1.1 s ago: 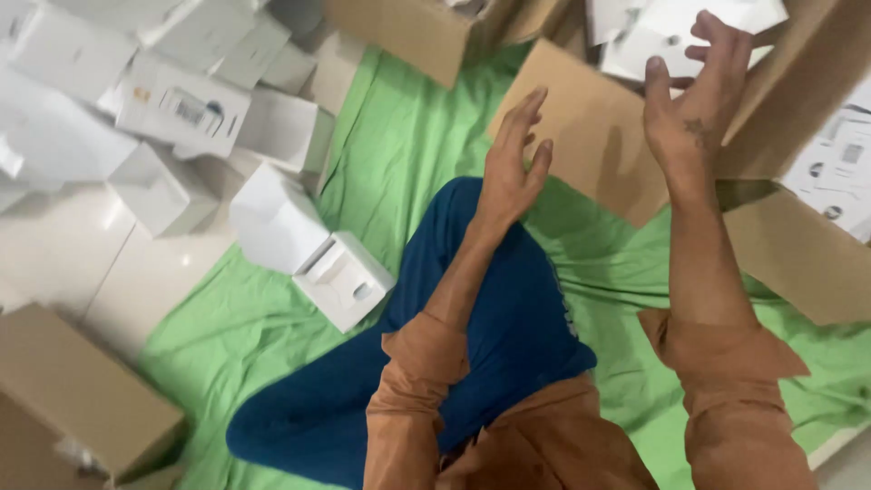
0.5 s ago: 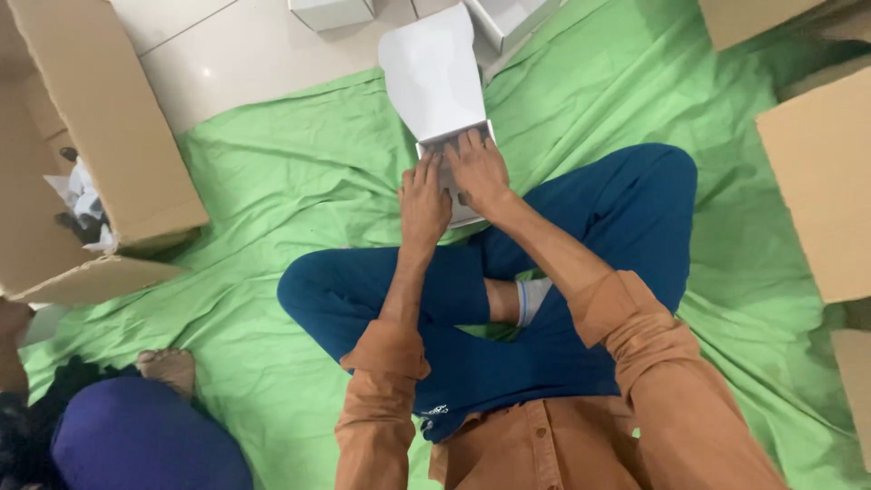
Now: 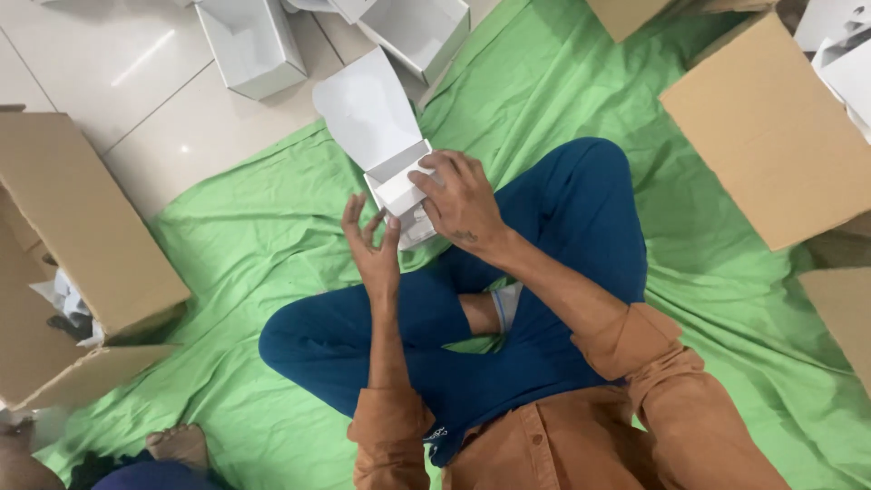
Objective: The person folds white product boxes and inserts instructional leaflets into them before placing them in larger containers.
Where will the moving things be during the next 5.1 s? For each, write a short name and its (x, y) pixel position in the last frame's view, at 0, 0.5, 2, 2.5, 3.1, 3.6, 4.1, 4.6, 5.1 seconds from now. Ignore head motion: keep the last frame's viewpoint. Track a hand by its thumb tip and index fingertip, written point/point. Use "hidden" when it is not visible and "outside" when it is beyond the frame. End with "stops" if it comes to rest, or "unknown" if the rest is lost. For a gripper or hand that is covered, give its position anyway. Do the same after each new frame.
white cardboard insert: (404, 197) (423, 193) hidden hidden hidden hidden hidden hidden hidden
white instruction leaflets with QR code: hidden hidden (409, 186) (409, 186) (405, 240) (404, 200) (394, 230) (457, 191) (516, 190)
left hand: (396, 219)/(354, 198) (410, 219)/(403, 214) (617, 40)/outside (451, 193)/(443, 165) (375, 246)/(368, 231) (394, 223)/(389, 197) (371, 235)/(357, 222) (414, 240)/(401, 216) (403, 232)/(398, 216)
right hand: (425, 200)/(413, 176) (450, 184)/(453, 154) unknown

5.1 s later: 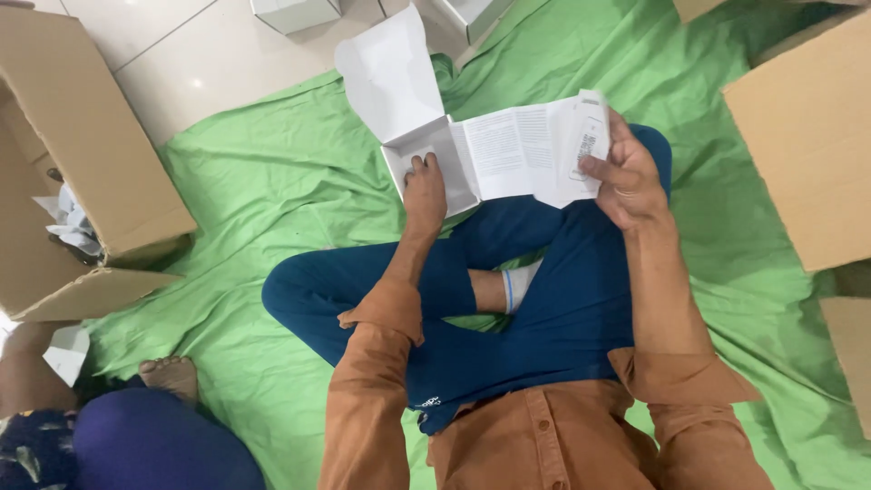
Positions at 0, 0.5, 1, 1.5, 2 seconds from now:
white instruction leaflets with QR code: (561, 150) (532, 190) (497, 225) (653, 222) outside
left hand: (430, 184)/(428, 166) (449, 188)/(456, 176) (433, 214)/(485, 200) (677, 191)/(700, 180) outside
right hand: (581, 164)/(589, 106) (552, 213)/(532, 169) (498, 235)/(500, 204) (662, 225)/(697, 193) outside

